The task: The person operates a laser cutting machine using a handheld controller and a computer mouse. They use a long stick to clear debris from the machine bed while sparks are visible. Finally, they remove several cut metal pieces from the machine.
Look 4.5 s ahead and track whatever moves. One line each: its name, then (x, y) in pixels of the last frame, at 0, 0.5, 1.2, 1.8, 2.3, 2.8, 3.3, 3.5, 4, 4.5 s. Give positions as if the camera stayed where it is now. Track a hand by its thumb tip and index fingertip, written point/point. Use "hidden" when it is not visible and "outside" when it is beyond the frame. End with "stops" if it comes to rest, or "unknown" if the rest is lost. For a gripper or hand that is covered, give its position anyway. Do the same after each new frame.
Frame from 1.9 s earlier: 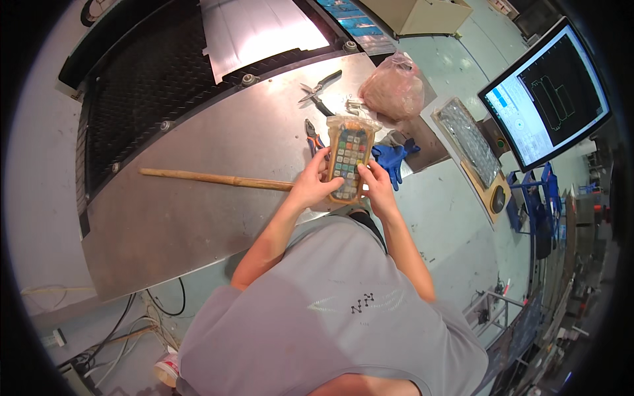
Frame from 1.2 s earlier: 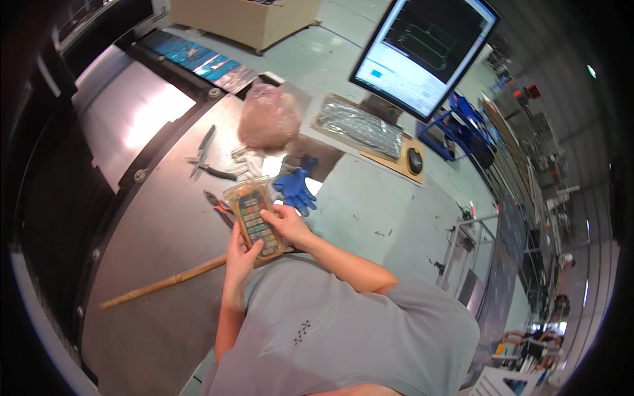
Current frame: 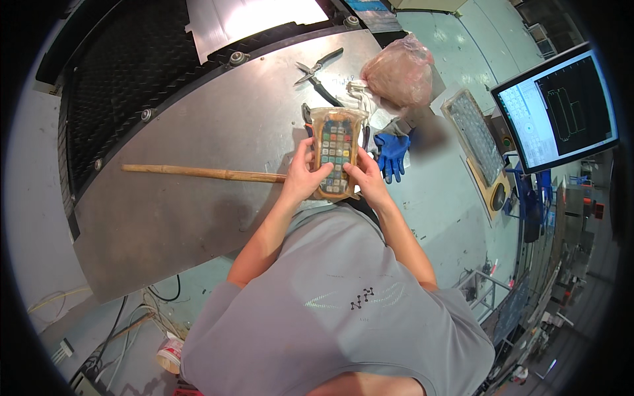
left hand: (330, 165)/(318, 140) (330, 180)/(320, 140) (338, 174)/(323, 142) (334, 171)/(321, 139) (337, 166)/(321, 146) (334, 167)/(327, 154) stops
right hand: (343, 166)/(344, 142) (341, 182)/(348, 143) (344, 183)/(347, 145) (342, 175)/(347, 145) (348, 167)/(345, 152) (347, 170)/(343, 156) stops

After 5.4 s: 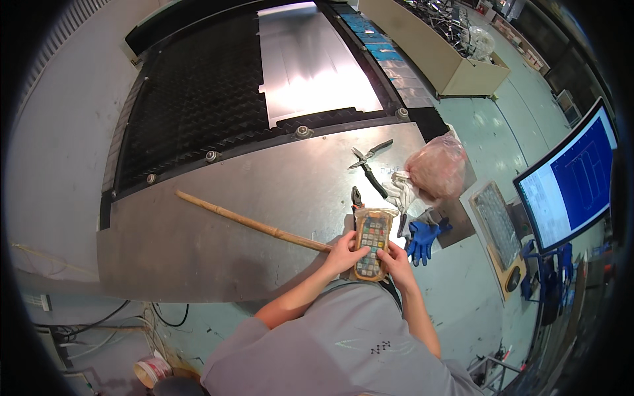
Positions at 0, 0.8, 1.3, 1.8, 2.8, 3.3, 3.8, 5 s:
left hand: (367, 247)/(363, 237) (367, 250)/(363, 236) (367, 249)/(362, 237) (367, 248)/(364, 237) (359, 242)/(360, 231) (367, 238)/(367, 237) (371, 236)/(366, 239) (356, 233)/(358, 231)
right hand: (378, 251)/(377, 240) (377, 251)/(376, 240) (378, 252)/(376, 240) (379, 250)/(378, 238) (373, 245)/(371, 239) (383, 247)/(379, 241) (386, 245)/(380, 240) (368, 243)/(367, 242)

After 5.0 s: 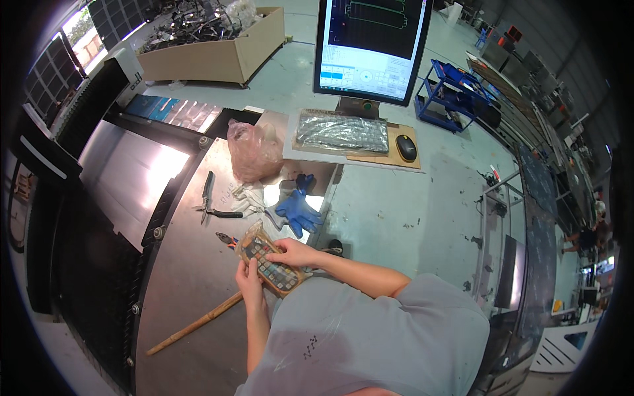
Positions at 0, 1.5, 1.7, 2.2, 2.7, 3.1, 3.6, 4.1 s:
plastic-wrapped handheld controller: (268, 261) (282, 276) (298, 256) (422, 202) (429, 142) (413, 113) (385, 91) (344, 73)
long bamboo stick: (204, 320) (193, 233) (252, 164) (512, 184) (452, 109) (436, 94) (375, 79) (313, 33)
left hand: (253, 259)/(254, 256) (271, 277)/(270, 261) (288, 256)/(289, 240) (424, 196)/(420, 188) (426, 136)/(424, 134) (408, 105)/(405, 106) (377, 84)/(376, 88) (335, 70)/(334, 73)
right hand: (265, 258)/(267, 256) (299, 245)/(301, 241) (335, 229)/(339, 229) (433, 216)/(430, 220) (451, 176)/(449, 181) (437, 155)/(438, 160) (405, 114)/(407, 117) (346, 71)/(348, 76)

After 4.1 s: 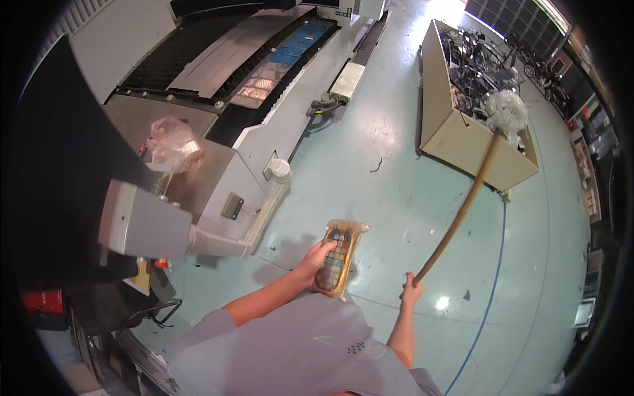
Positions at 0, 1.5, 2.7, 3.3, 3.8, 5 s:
plastic-wrapped handheld controller: (338, 258) (371, 77) (361, 70) (338, 66) (316, 75) (301, 83)
long bamboo stick: (466, 206) (426, 115) (368, 77) (350, 76) (326, 90) (320, 90)
left hand: (335, 241)/(342, 244) (364, 69)/(366, 72) (352, 66)/(355, 69) (328, 64)/(333, 64) (304, 73)/(310, 73) (291, 81)/(295, 81)
right hand: (410, 273)/(404, 278) (412, 160)/(415, 167) (391, 110)/(394, 113) (381, 106)/(384, 108) (369, 110)/(373, 113) (365, 113)/(370, 116)

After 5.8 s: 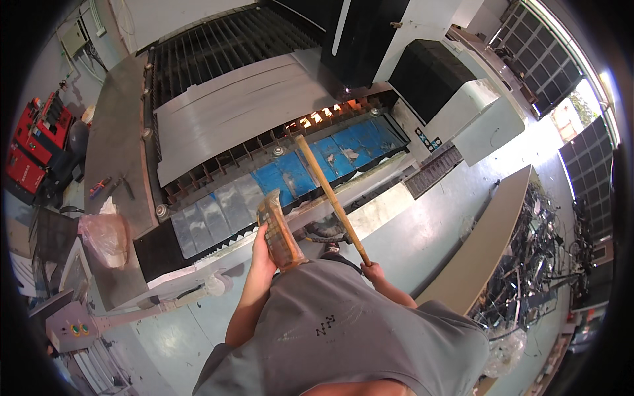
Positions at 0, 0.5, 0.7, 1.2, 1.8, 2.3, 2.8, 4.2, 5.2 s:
plastic-wrapped handheld controller: (278, 233) (276, 236) (276, 237) (277, 236) (276, 237) (277, 241) (305, 239) (447, 221) (464, 268)
long bamboo stick: (333, 200) (328, 204) (327, 204) (332, 203) (327, 203) (320, 207) (454, 303) (532, 277) (464, 227)
left hand: (265, 224)/(275, 222) (261, 227)/(273, 226) (261, 227)/(273, 226) (262, 227)/(274, 226) (262, 228)/(274, 226) (263, 231)/(273, 230) (302, 222)/(312, 225) (452, 209)/(447, 215) (460, 264)/(460, 264)
right hand: (359, 264)/(363, 266) (357, 266)/(362, 268) (356, 266)/(361, 267) (357, 266)/(362, 268) (355, 266)/(360, 268) (355, 269)/(360, 271) (366, 232)/(361, 240) (520, 234)/(515, 233) (479, 271)/(480, 269)

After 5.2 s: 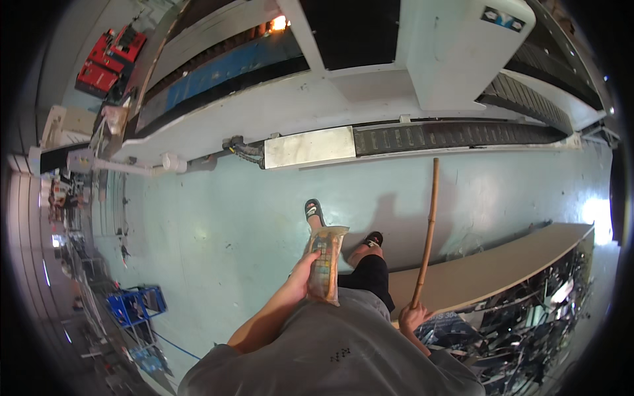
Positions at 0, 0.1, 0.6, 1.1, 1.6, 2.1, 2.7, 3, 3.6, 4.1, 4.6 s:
long bamboo stick: (430, 234) (428, 234) (442, 225) (443, 222) (437, 223) stops
left hand: (315, 251)/(327, 255) (315, 254)/(326, 259) (305, 261)/(317, 260) (303, 259)/(314, 258) (301, 252)/(312, 250) (304, 252)/(315, 250) stops
right hand: (408, 306)/(412, 305) (409, 307)/(412, 306) (421, 293)/(423, 294) (422, 288)/(425, 289) stops

